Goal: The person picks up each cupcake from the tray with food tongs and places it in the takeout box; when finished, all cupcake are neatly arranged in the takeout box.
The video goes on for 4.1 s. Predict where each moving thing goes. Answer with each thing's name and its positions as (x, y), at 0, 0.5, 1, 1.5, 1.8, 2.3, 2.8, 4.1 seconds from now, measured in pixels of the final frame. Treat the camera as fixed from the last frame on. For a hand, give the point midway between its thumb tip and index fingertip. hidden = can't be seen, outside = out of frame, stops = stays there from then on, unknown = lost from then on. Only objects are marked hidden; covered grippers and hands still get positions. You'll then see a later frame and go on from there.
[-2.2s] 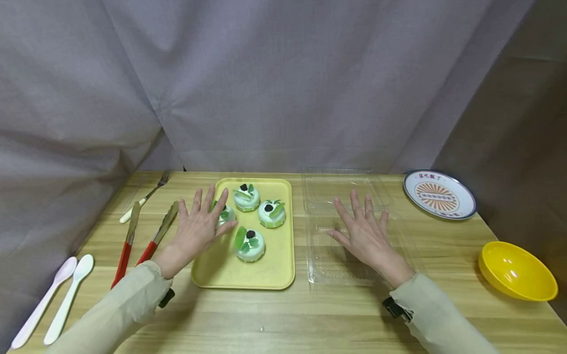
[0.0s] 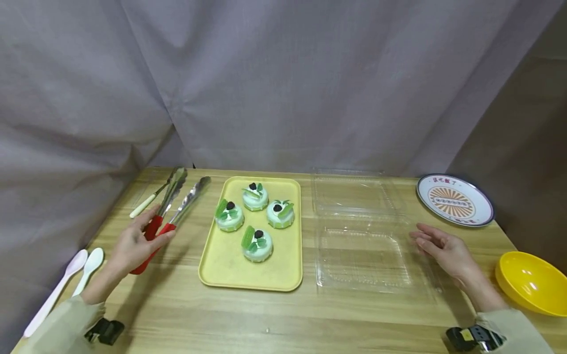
red-handled metal tongs: (166, 218) (202, 251) (206, 252) (208, 250) (208, 250) (234, 238) (334, 245) (352, 251)
green cupcake with berry: (257, 246) (257, 246) (257, 246) (257, 245) (257, 245) (287, 229) (388, 255) (398, 270)
left hand: (178, 219) (209, 253) (214, 254) (217, 252) (217, 252) (243, 239) (339, 244) (358, 251)

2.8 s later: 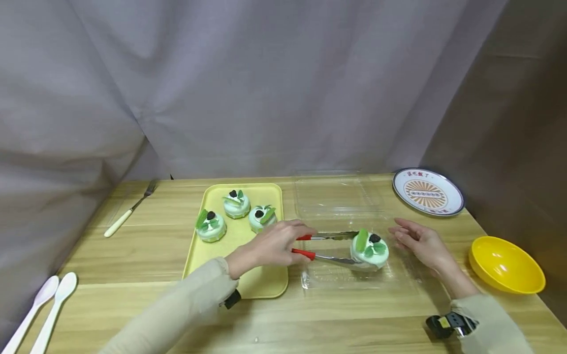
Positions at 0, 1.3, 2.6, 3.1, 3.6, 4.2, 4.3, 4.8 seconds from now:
red-handled metal tongs: (315, 247) (333, 251) (166, 243) (167, 243) (175, 240) (291, 231) (299, 231) (311, 229)
green cupcake with berry: (369, 251) (380, 265) stops
green cupcake with berry: (210, 226) (210, 226) (210, 226) (211, 226) (222, 218) (338, 230) (344, 233) (352, 236)
left hand: (321, 245) (341, 250) (176, 244) (176, 246) (187, 239) (298, 229) (306, 230) (317, 229)

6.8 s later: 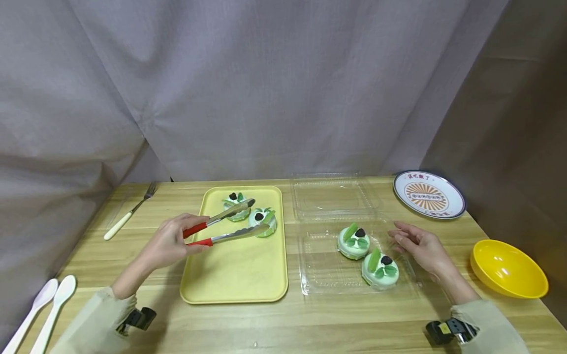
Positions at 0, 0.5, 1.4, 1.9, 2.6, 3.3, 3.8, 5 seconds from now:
red-handled metal tongs: (211, 232) (214, 238) (221, 236) (225, 234) (289, 249) (299, 251) (296, 249) (197, 222)
green cupcake with berry: (262, 222) (262, 222) (263, 224) (274, 222) (340, 264) (339, 268) stops
left hand: (219, 232) (222, 237) (230, 236) (234, 234) (297, 248) (306, 250) (303, 247) (205, 222)

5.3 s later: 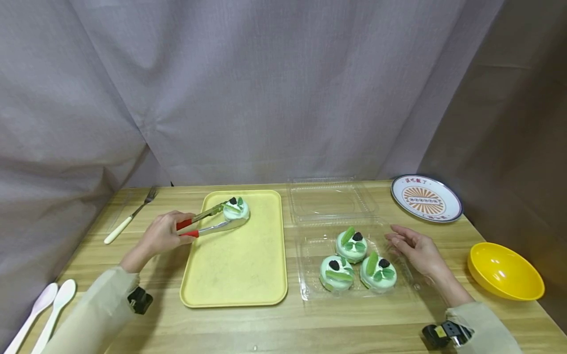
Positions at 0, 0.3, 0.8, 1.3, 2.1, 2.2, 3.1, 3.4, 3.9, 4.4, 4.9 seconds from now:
red-handled metal tongs: (198, 226) (205, 226) (257, 230) (274, 227) (282, 223) stops
green cupcake with berry: (236, 210) (247, 209) (309, 228) (321, 236) (324, 239) (324, 239) (320, 240) stops
left hand: (206, 227) (214, 226) (265, 229) (281, 226) (287, 223) (288, 224) (287, 223) (288, 223) stops

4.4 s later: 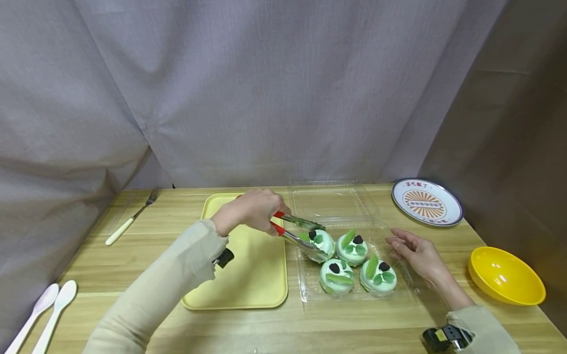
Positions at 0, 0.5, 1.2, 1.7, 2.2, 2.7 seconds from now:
red-handled metal tongs: (285, 224) (286, 225) (285, 228) (277, 228) (174, 233) (159, 245)
left hand: (292, 228) (293, 228) (292, 230) (284, 226) (188, 233) (171, 247)

